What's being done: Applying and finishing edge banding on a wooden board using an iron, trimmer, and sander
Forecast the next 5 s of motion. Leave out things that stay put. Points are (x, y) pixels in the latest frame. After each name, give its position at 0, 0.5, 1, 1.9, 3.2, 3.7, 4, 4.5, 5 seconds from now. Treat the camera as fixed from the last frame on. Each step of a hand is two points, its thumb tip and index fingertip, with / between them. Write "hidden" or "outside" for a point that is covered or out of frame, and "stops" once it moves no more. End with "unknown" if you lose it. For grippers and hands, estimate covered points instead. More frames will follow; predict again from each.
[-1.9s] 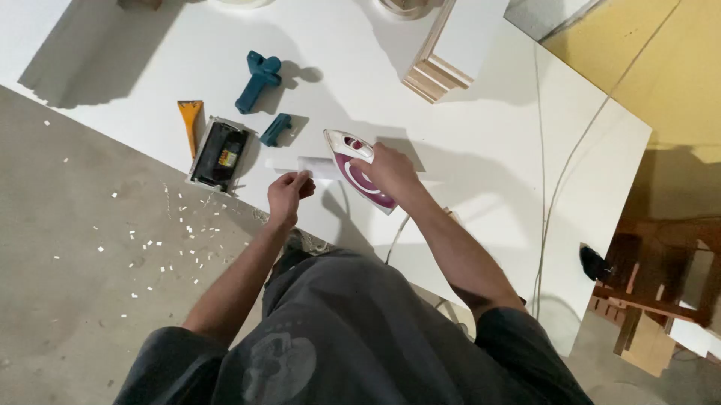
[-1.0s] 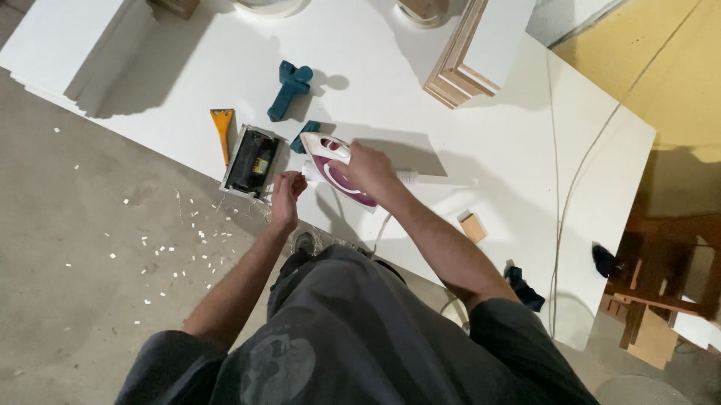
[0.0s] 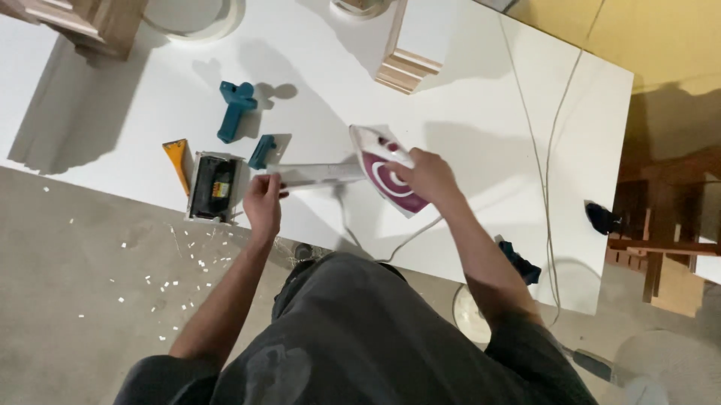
white and purple iron: (386, 171) (546, 155) (506, 161) (490, 161) stops
white paper sheet: (318, 174) (474, 109) (434, 129) (426, 128) stops
long white board: (349, 183) (349, 183) (349, 183) (349, 183) (380, 170) (366, 174) (337, 176) (344, 174) (329, 177)
small wooden block: (451, 209) (451, 209) (451, 209) (456, 193) (296, 178) (271, 187) (339, 177) (448, 167) (423, 162)
left hand: (277, 174)/(278, 181) (477, 91)/(472, 94) (408, 112)/(401, 114) (265, 191)/(228, 175) (291, 192)/(282, 185) (278, 189)/(276, 183) (280, 191)/(278, 184) (285, 189)/(275, 182) (278, 191)/(268, 185)
right hand: (386, 165)/(409, 165) (536, 175)/(554, 186) (496, 176)/(512, 179) (453, 201)/(458, 183) (298, 189)/(288, 168) (277, 193)/(266, 176) (345, 186)/(335, 168) (453, 175)/(448, 158) (421, 176)/(419, 156)

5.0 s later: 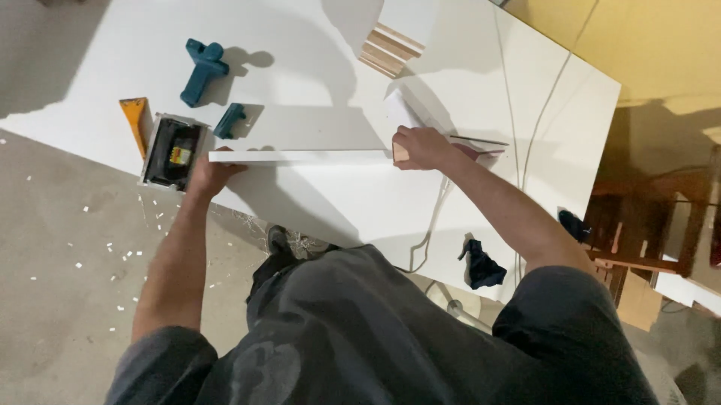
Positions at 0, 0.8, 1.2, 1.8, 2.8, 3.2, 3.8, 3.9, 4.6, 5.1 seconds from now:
long white board: (306, 158) (342, 156) (325, 165) (312, 161) (290, 164) (307, 167) (292, 163) (295, 162) (277, 164) (274, 164)
small wooden block: (400, 151) (231, 156) (274, 155) (424, 166) (408, 188) stops
large teal end cutter: (203, 70) (203, 70) (203, 70) (203, 70) (203, 70) (251, 50) (388, 144) (387, 145) (380, 163) (384, 165)
left hand: (248, 166)/(237, 158) (244, 164)/(241, 160) (248, 169)/(242, 160) (249, 169)/(239, 161) (195, 83)/(174, 72) (258, 73)/(248, 64) (383, 154)/(363, 153) (381, 157)/(365, 151) (366, 172)/(367, 153) (365, 173)/(369, 153)
right hand: (397, 165)/(397, 144) (225, 167)/(221, 141) (270, 167)/(267, 147) (429, 173)/(429, 160) (368, 171)/(380, 166) (366, 170)/(376, 163) (361, 170)/(372, 175) (361, 170)/(373, 175) (378, 167)/(377, 167) (384, 167)/(385, 173)

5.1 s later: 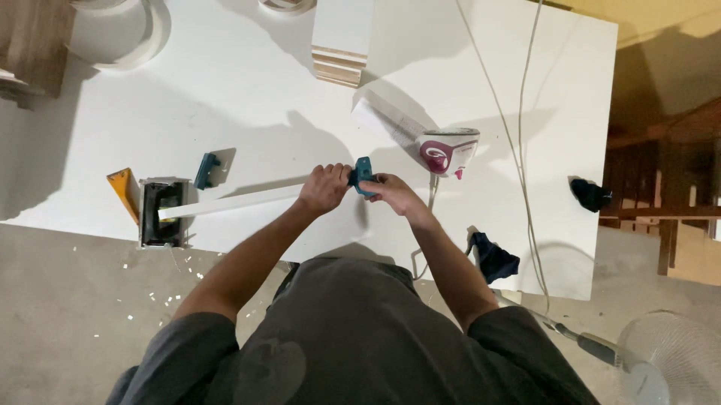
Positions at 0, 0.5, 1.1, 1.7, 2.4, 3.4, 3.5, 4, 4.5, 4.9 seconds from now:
long white board: (259, 199) (258, 197) (264, 198) (264, 198) (252, 202) (276, 196) (278, 194) (265, 198) (251, 203) (246, 202)
large teal end cutter: (362, 178) (375, 168) (292, 261) (136, 288) (161, 227) (173, 209) (172, 209) (168, 209) (76, 299) (120, 151)
left hand: (347, 189)/(347, 168) (336, 191)/(329, 152) (288, 280)/(280, 281) (171, 274)/(173, 277) (144, 227)/(160, 225) (153, 202)/(166, 206) (147, 196)/(165, 203) (173, 202)/(173, 204) (73, 302)/(67, 306) (127, 154)/(88, 147)
right hand: (358, 182)/(365, 186) (384, 167)/(388, 169) (298, 257)/(305, 258) (178, 306)/(172, 282) (177, 251)/(166, 201) (199, 218)/(202, 198) (200, 218)/(201, 195) (183, 225)/(196, 202) (177, 200)/(184, 193) (238, 204)/(267, 184)

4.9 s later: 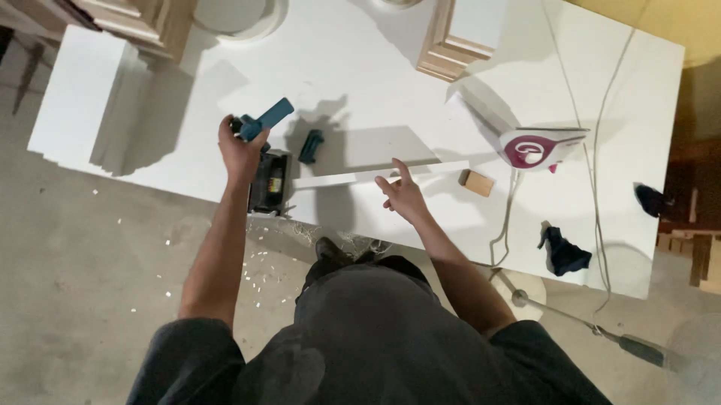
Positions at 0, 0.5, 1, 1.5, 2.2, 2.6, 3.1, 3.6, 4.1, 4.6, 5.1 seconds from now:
long white board: (381, 177) (376, 191) (376, 225) (387, 225) stops
large teal end cutter: (259, 121) (308, 90) (312, 73) stops
small teal edge trimmer: (311, 146) (311, 146) (311, 146) (331, 156) (401, 277) (380, 279) (338, 274) (287, 242) (296, 232) (304, 234) (388, 252)
left hand: (265, 125)/(228, 115) (315, 108)/(287, 78) (327, 116)/(310, 69) (337, 162)/(342, 135) (403, 226)/(420, 223) (402, 239)/(423, 223) stops
right hand: (377, 177)/(394, 163) (387, 185)/(392, 191) (384, 238)/(394, 237) (388, 239)/(415, 244) (404, 279)/(408, 279) (382, 280)/(388, 285) (336, 277)/(335, 290) (284, 241)/(303, 241) (304, 233)/(309, 233) (313, 234)/(323, 237) (397, 252)/(397, 252)

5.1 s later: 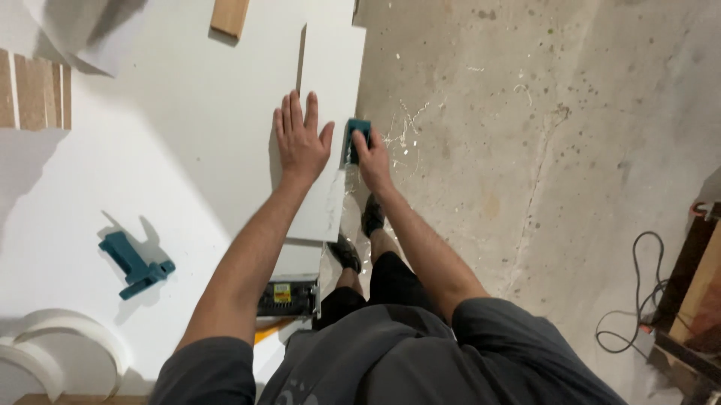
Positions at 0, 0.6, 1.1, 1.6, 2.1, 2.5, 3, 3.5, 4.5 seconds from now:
small teal edge trimmer: (357, 142) outside (322, 250) (203, 264) stops
black hand sander: (287, 298) (287, 298) (287, 298) (307, 282) (389, 230) (374, 222) (362, 109) (352, 189) (344, 236)
left hand: (335, 123)/(313, 94) (332, 121)/(313, 93) (335, 124)/(317, 98) (331, 124)/(311, 98) (334, 124)/(315, 96) (328, 126)/(312, 98) (324, 122)/(312, 98) (320, 123)/(311, 99) (313, 123)/(309, 102)
right hand: (356, 131)/(356, 129) outside (330, 255)/(322, 244) (270, 321)/(267, 305) (405, 226)/(394, 223) (391, 211)/(375, 217) (383, 86)/(369, 119) (361, 168)/(361, 196) (350, 221)/(350, 237)

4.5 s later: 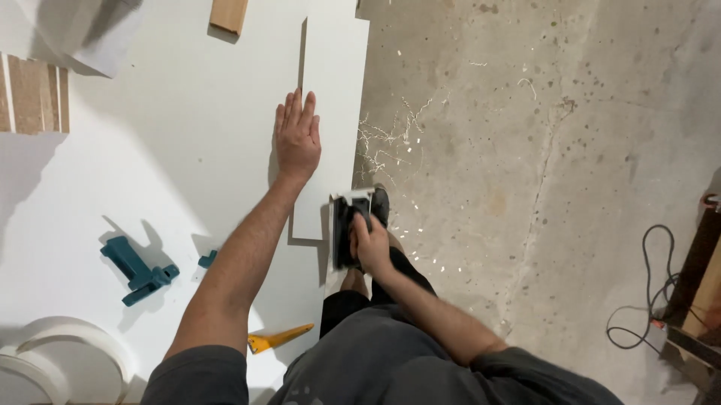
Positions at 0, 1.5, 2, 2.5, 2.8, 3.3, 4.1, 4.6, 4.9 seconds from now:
black hand sander: (351, 231) (352, 147) (299, 285) stops
yellow scraper: (274, 339) (274, 339) (274, 339) (293, 336) (341, 271) (338, 268) (361, 118) (407, 3) (369, 119)
right hand: (357, 215)/(357, 232) (362, 123)/(359, 151) (264, 317)/(272, 310) (298, 349)/(286, 335) (342, 266)/(336, 266) (336, 261)/(332, 270) (358, 110)/(352, 114) (402, 8)/(392, 13) (368, 121)/(363, 113)

